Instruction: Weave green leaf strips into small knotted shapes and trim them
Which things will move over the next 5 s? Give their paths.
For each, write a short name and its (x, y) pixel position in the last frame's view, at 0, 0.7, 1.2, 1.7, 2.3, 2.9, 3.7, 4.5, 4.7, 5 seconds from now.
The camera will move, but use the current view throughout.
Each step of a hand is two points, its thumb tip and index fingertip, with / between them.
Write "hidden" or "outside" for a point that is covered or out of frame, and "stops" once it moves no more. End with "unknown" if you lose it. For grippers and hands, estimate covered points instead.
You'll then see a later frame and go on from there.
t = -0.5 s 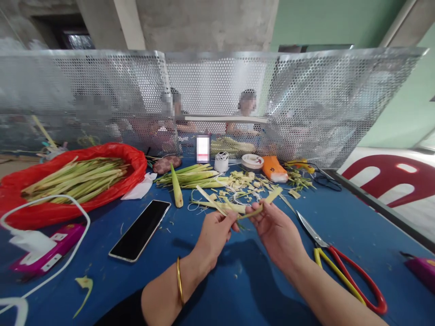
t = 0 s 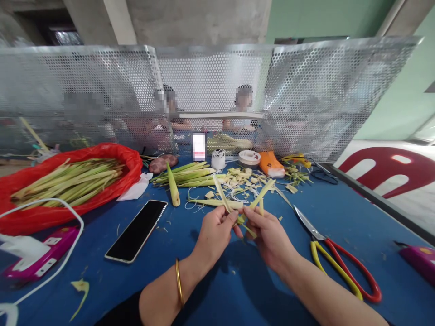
green leaf strips woven into a knot: (240, 218) (240, 220) (238, 217) (236, 218) (243, 227) (239, 220) (243, 236) (242, 219) (232, 207) (233, 209)
left hand: (239, 210)/(241, 215) (234, 208)/(234, 218) (237, 208)/(236, 216) (235, 206)/(236, 215) (246, 227)/(249, 237) (240, 212)/(245, 222) (254, 237)/(255, 250) (244, 212)/(250, 223) (236, 203)/(241, 209) (240, 210)/(241, 212)
right hand: (244, 208)/(245, 215) (250, 205)/(248, 217) (235, 215)/(239, 221) (240, 210)/(244, 221) (241, 211)/(241, 217) (251, 195)/(247, 204) (237, 222)/(237, 225) (255, 207)/(253, 212) (238, 219)/(240, 229) (232, 224)/(237, 239)

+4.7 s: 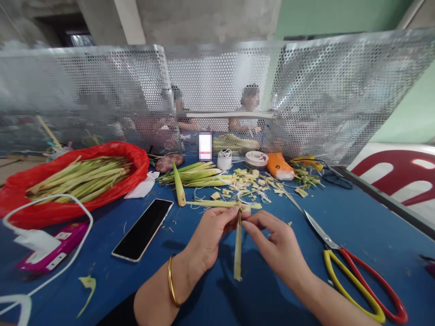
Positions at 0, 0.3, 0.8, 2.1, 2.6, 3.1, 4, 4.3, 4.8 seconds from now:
green leaf strips woven into a knot: (240, 209) (240, 212) (237, 210) (244, 216) (247, 222) (251, 232) (257, 245) (259, 251) (247, 228)
left hand: (244, 206)/(249, 212) (249, 213)/(249, 215) (243, 207)/(246, 210) (247, 212)/(243, 221) (247, 213)/(250, 231) (254, 234)/(252, 241) (263, 253)/(258, 267) (261, 257)/(266, 270) (249, 214)/(255, 236)
right hand: (246, 222)/(248, 233) (240, 227)/(244, 243) (237, 232)/(243, 249) (250, 217)/(250, 228) (249, 208)/(247, 228) (248, 216)/(255, 224) (241, 230)/(247, 232) (245, 222)/(252, 226) (261, 204)/(263, 218)

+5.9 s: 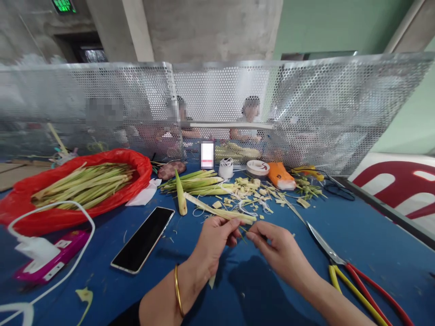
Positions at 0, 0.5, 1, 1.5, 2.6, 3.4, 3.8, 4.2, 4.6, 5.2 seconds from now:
green leaf strips woven into a knot: (243, 225) (254, 237) (239, 221) (236, 216) (230, 223) (246, 238) (246, 235) (243, 237) (240, 234) (247, 242)
left hand: (242, 219)/(244, 225) (259, 232)/(257, 252) (237, 213)/(243, 220) (230, 207)/(240, 215) (233, 215)/(239, 217) (251, 224)/(256, 233) (248, 225)/(252, 229) (246, 228)/(251, 230) (242, 224)/(246, 226) (258, 236)/(256, 240)
right hand: (249, 232)/(253, 248) (254, 225)/(255, 231) (249, 225)/(250, 235) (258, 221)/(250, 226) (245, 258)/(235, 247) (255, 224)/(258, 232) (249, 224)/(260, 235) (251, 234)/(252, 234) (255, 239)/(240, 239) (250, 231)/(259, 235)

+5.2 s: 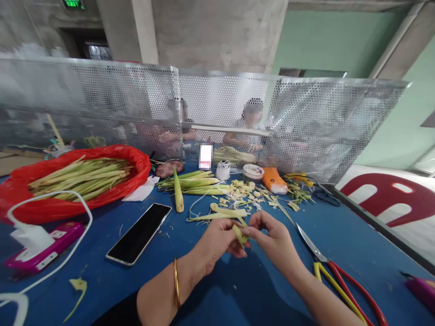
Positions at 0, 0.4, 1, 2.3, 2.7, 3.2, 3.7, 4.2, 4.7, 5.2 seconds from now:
green leaf strips woven into a knot: (241, 236) (244, 237) (243, 235) (239, 226) (238, 221) (239, 224) (240, 223) (238, 224) (240, 227) (239, 232)
left hand: (251, 230)/(249, 235) (253, 228)/(253, 238) (245, 229)/(250, 233) (244, 230)/(246, 238) (240, 230)/(244, 234) (239, 232)/(242, 237) (240, 234)/(240, 218) (238, 236)/(239, 218) (239, 237)/(237, 216) (241, 241)/(246, 221)
right hand: (244, 226)/(252, 231) (243, 224)/(244, 232) (245, 221)/(254, 226) (260, 216)/(256, 216) (254, 221)/(263, 245) (247, 228)/(257, 251) (246, 229)/(251, 248) (250, 225)/(243, 222) (248, 226)/(246, 233) (247, 225)/(248, 225)

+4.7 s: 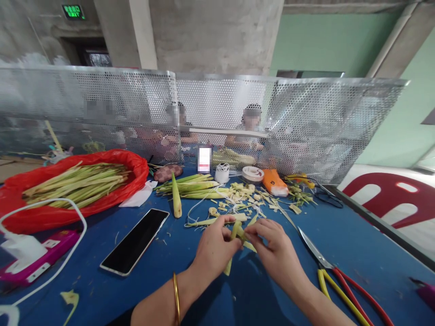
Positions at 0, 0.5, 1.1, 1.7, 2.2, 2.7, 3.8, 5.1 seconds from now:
green leaf strips woven into a knot: (239, 233) (239, 238) (260, 261) (264, 274) (240, 227) (237, 224) (250, 244) (235, 221)
left hand: (238, 243)/(236, 221) (240, 247)/(246, 226) (253, 273)/(267, 259) (269, 291)/(280, 269) (251, 235)/(249, 215) (242, 225)/(238, 213) (256, 239)/(254, 250) (243, 221)/(240, 218)
right hand: (248, 231)/(245, 239) (246, 231)/(247, 231) (248, 237)/(255, 250) (265, 207)/(264, 217) (249, 230)/(249, 238) (248, 239)/(259, 251) (253, 221)/(254, 230) (247, 231)/(247, 232)

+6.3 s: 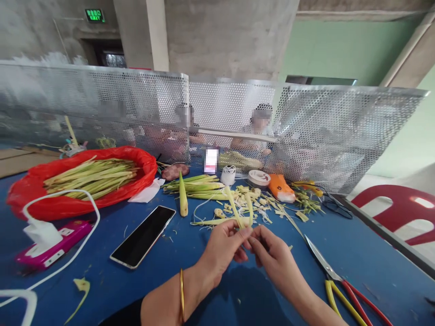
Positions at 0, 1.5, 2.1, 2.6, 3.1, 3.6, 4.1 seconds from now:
green leaf strips woven into a knot: (245, 227) (252, 253) (259, 263) (247, 236) (252, 245) (245, 227) (248, 232)
left hand: (253, 228)/(249, 235) (262, 247)/(259, 257) (275, 275)/(278, 293) (250, 221)/(257, 239) (259, 237)/(260, 249) (255, 233)/(253, 225) (257, 234)/(255, 226)
right hand: (249, 236)/(253, 248) (262, 223)/(264, 231) (253, 236)/(256, 250) (269, 219)/(265, 237) (256, 229)/(257, 242) (254, 235)/(255, 246) (238, 246)/(235, 246)

